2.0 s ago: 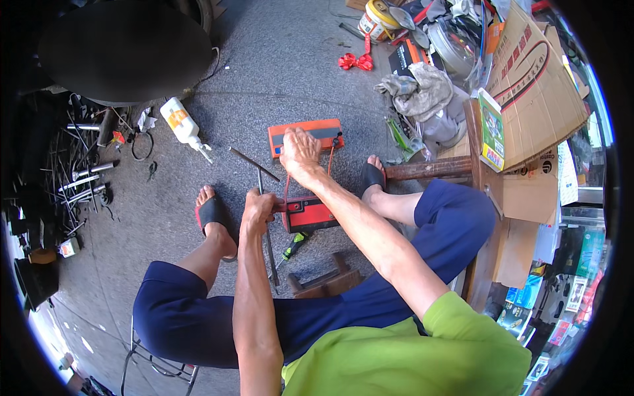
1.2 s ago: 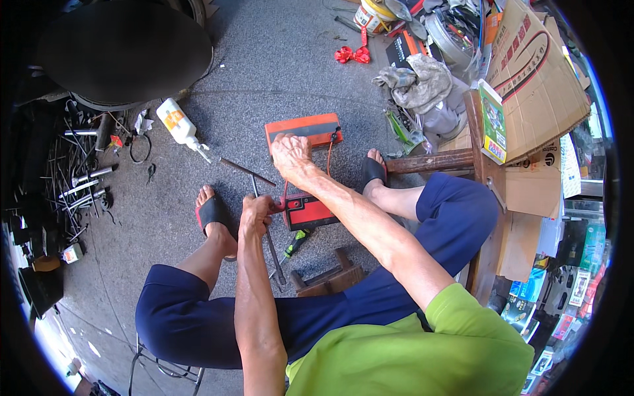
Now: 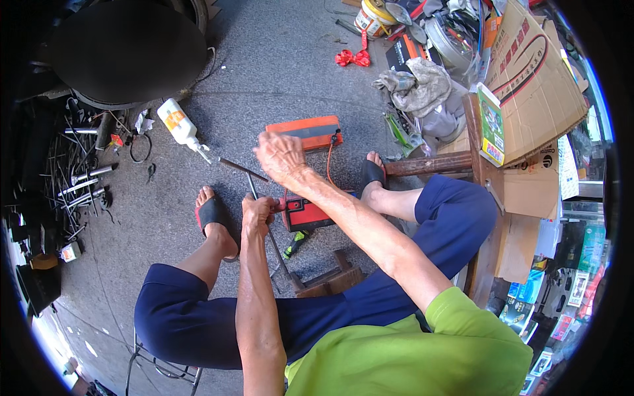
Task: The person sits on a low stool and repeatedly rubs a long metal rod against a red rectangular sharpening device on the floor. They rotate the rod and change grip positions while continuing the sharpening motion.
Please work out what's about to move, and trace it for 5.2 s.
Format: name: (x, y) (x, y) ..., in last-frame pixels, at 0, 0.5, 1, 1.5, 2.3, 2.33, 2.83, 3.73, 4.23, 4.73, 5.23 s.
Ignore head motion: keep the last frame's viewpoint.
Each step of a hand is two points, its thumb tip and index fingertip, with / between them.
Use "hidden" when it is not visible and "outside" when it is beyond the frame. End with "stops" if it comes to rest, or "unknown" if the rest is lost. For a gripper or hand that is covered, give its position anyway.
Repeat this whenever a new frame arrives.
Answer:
metal T-handle socket wrench: (258, 200) (251, 189) (249, 175) (310, 154) (437, 119) (435, 119) (423, 119) (303, 103) (298, 107) (339, 103) (433, 216)
red cable with terminal caps: (285, 192) (317, 162) stops
left hand: (273, 198)/(265, 196) (276, 198)/(265, 187) (247, 186)/(201, 187) (73, 216)/(59, 203) (225, 132)/(216, 131) (225, 130)/(217, 128) (205, 116)/(203, 110) (309, 135)/(302, 138) (305, 135)/(303, 138) (340, 139)/(332, 134) (412, 246)/(418, 203)
right hand: (254, 150)/(265, 143) (230, 179)/(237, 173) (240, 139)/(249, 137) (599, 127)/(588, 124) (468, 86)/(442, 99) (466, 86)/(441, 99) (444, 94)/(428, 107) (306, 98)/(312, 99) (304, 101)/(310, 101) (350, 98)/(360, 101) (462, 222)/(462, 223)

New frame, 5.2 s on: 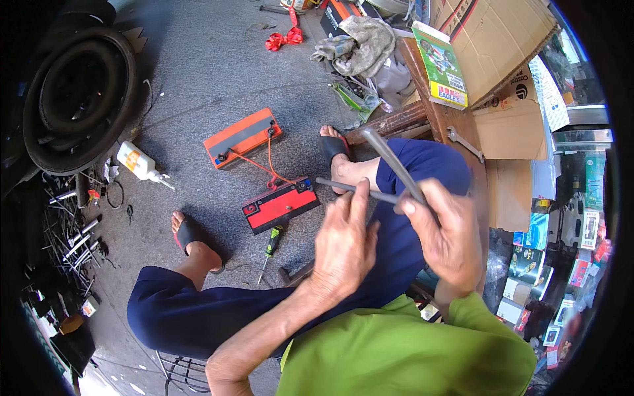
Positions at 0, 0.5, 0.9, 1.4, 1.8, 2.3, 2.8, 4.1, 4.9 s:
metal T-handle socket wrench: (376, 195) (367, 203) (335, 154) (315, 133) (310, 127) (300, 100) (302, 94) (269, 100) (265, 94)
left hand: (369, 228)/(360, 181) (358, 237)/(347, 187) (342, 191)/(314, 141) (329, 167)/(297, 124) (329, 162)/(292, 118) (322, 148)/(286, 105) (336, 140)/(292, 96) (285, 110)/(289, 108) (287, 97)/(284, 100)
right hand: (404, 200)/(409, 200) (392, 215)/(393, 215) (363, 169)/(366, 162) (329, 131)/(343, 134) (327, 124)/(336, 125) (309, 74)/(319, 92) (313, 66)/(320, 81) (278, 95)/(285, 90) (375, 8)/outside

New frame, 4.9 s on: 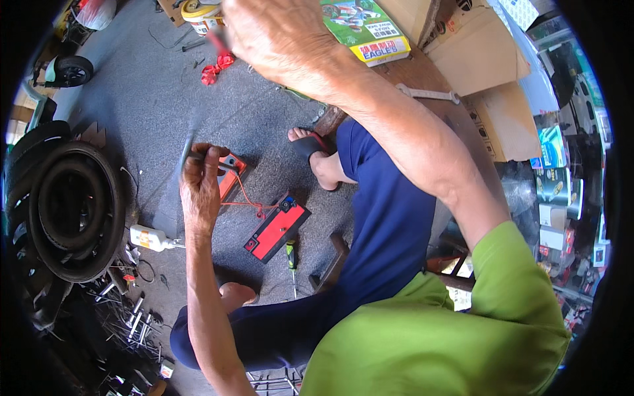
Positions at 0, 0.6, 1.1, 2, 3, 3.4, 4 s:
metal T-handle socket wrench: (198, 156) (208, 162) (199, 166) (197, 164) (194, 159) (189, 168) (178, 186)
left hand: (216, 150)/(219, 149) (217, 156)/(215, 140) (216, 146)/(214, 143) (214, 150)/(213, 145) (205, 154)/(206, 143) (208, 149)/(204, 159) (162, 161)/(198, 178)
right hand: (229, 22)/outside (219, 60)/(242, 43) (203, 81)/(220, 66) (210, 65)/(226, 51) (207, 69)/(222, 58) (212, 74)/(225, 65) (229, 84)/(239, 72)

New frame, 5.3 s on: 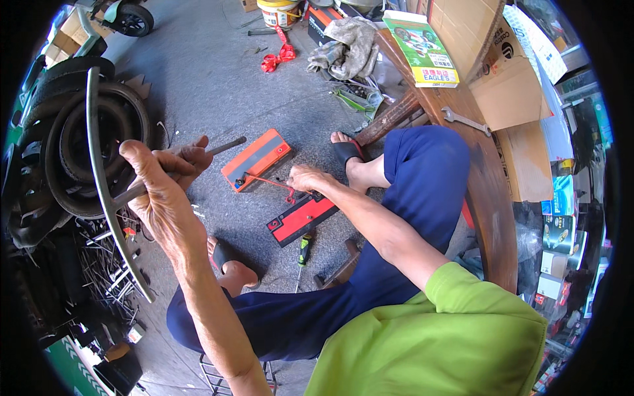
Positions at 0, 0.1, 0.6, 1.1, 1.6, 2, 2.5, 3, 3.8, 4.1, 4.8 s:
metal T-handle socket wrench: (158, 178) (156, 180) (120, 202) (101, 223) (111, 221) (115, 215) (113, 222) (113, 223) (126, 222) (158, 224) (237, 244)
red cable with terminal caps: (268, 181) (268, 181) (268, 181) (268, 181) (268, 181) (268, 181) (268, 181) (265, 180) (259, 185) (259, 198) (266, 194)
left hand: (122, 151)/(186, 175) (123, 150)/(185, 173) (83, 177)/(151, 186) (64, 201)/(122, 201) (69, 202)/(130, 201) (73, 193)/(131, 198) (65, 209)/(129, 201) (68, 207)/(132, 202) (82, 206)/(143, 207) (122, 197)/(174, 215) (214, 227)/(227, 231)
right hand: (289, 181)/(294, 179) (289, 182)/(294, 179) (284, 183)/(285, 179) (285, 186)/(287, 178) (305, 214)/(310, 209) (301, 201)/(303, 200) (305, 172)/(307, 171) (281, 182)/(283, 175) (268, 191)/(275, 189) (264, 210)/(271, 207) (280, 199)/(282, 191)

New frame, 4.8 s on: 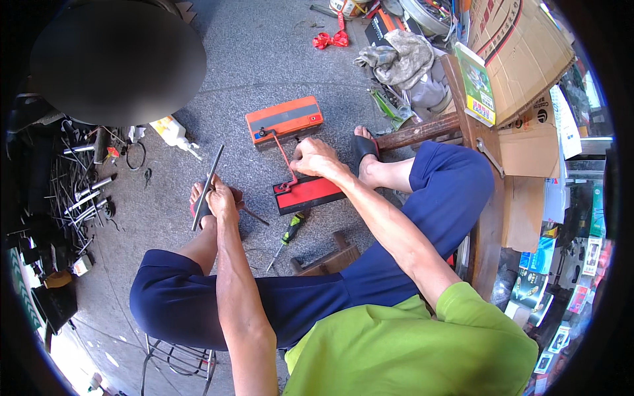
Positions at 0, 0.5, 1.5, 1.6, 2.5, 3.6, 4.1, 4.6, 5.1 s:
metal T-handle socket wrench: (228, 199) (238, 208) (251, 195) stops
red and black battery: (309, 193) (309, 193) (309, 193) (309, 193) (306, 184) (312, 201) (310, 191) (306, 178) (307, 181)
red cable with terminal caps: (284, 155) (285, 156) (289, 144) (290, 143) (294, 131) stops
left hand: (213, 171)/(223, 181) (227, 182)/(235, 192) (232, 194)/(237, 197) (232, 195)/(238, 199) (270, 203)/(274, 213) (280, 199)/(285, 198) (276, 185)/(288, 187) (259, 169)/(290, 182) (260, 168)/(290, 181)
right hand: (295, 166)/(298, 160) (297, 169)/(293, 165) (299, 153)/(298, 156) (302, 154)/(301, 157) (312, 144)/(311, 147) (341, 180)/(340, 183) (336, 167)/(335, 168) (333, 161)/(332, 162) (333, 159)/(330, 163)

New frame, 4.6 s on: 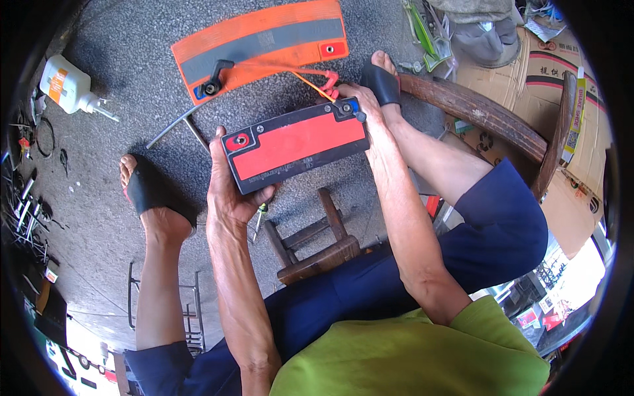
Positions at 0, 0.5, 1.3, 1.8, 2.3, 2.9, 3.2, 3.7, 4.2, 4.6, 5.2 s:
metal T-handle socket wrench: (198, 137) (198, 137) (198, 137) (198, 137) (198, 137) (198, 137) (198, 137) (198, 137) (194, 150) (143, 154) (477, 312)
red and black battery: (295, 145) (296, 147) (302, 160) (304, 161) (299, 165) (312, 190) stops
left hand: (211, 129)/(265, 141) (212, 127)/(265, 141) (218, 139)/(248, 141) (218, 138)/(244, 143) (230, 152)/(255, 148) (180, 160)/(187, 157) (237, 135)/(241, 131) (207, 162)/(209, 166) (207, 167)/(200, 169) (159, 172)/(153, 170) (453, 283)/(444, 295)
right hand: (333, 98)/(329, 96) (334, 96)/(326, 99) (341, 91)/(334, 93) (341, 91)/(337, 95) (336, 109)/(337, 107) (415, 100)/(411, 90) (348, 205)/(351, 197) (290, 192)/(288, 181) (282, 246)/(280, 240) (397, 287)/(408, 264) (499, 339)/(501, 323)

